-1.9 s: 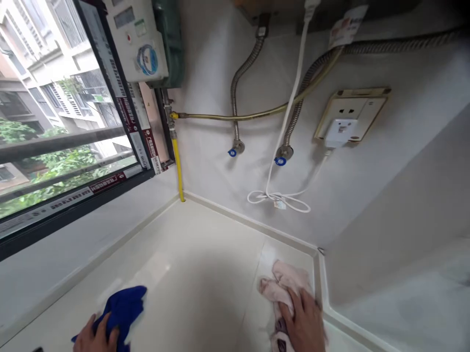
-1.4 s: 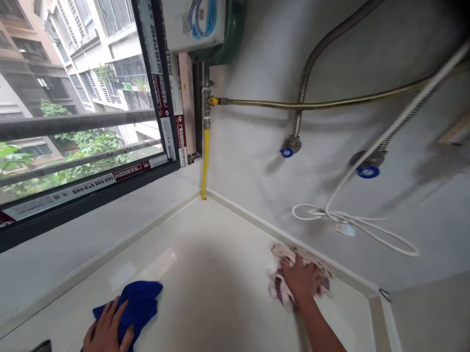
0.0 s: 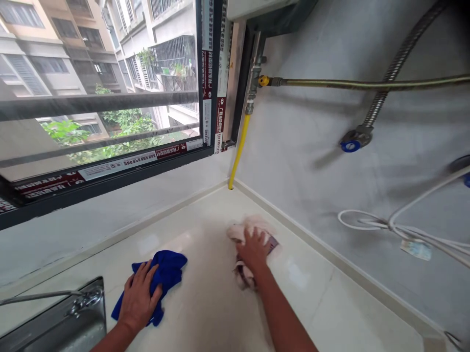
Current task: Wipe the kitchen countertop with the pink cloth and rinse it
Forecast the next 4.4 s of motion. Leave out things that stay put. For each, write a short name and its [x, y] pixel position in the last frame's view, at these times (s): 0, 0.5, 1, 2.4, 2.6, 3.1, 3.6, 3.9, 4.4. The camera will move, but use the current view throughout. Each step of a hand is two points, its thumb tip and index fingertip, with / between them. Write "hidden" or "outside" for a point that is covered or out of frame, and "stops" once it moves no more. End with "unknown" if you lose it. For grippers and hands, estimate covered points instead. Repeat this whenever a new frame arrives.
pink cloth: [251, 250] [282, 272] [234, 207] [237, 211] [243, 213] [222, 242] [284, 154] [271, 194] [263, 149]
right hand: [248, 264]/[252, 254] [273, 272]/[278, 255] [229, 201]/[233, 195] [231, 206]/[234, 200] [234, 211]/[237, 204] [223, 228]/[218, 225] [267, 161]/[263, 149] [265, 195]/[256, 188] [251, 152]/[246, 143]

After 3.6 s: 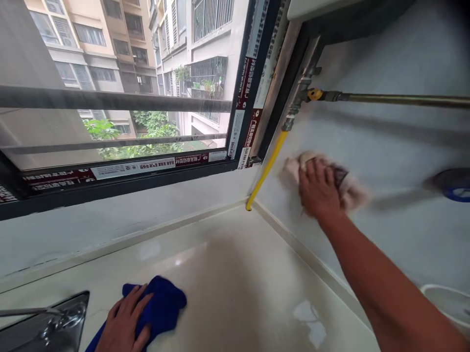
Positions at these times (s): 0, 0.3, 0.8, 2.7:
pink cloth: [327, 181] [300, 226] [297, 170] [283, 207]
right hand: [302, 187]/[298, 171] [293, 225]/[281, 215] [281, 172]/[276, 161] [275, 203]/[269, 193]

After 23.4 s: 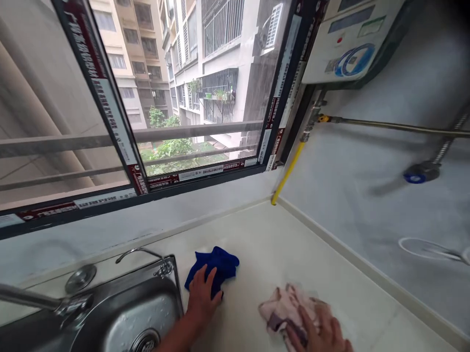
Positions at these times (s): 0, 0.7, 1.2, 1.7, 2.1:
pink cloth: [292, 315] [263, 211] [221, 233] [265, 201] [213, 226]
left hand: [221, 290]/[219, 271] [217, 286]/[215, 269] [220, 292]/[217, 280] [220, 298]/[215, 284] [226, 297]/[219, 280]
right hand: [294, 318]/[304, 300] [252, 210]/[261, 208] [225, 239]/[219, 231] [259, 200]/[267, 197] [211, 230]/[208, 221]

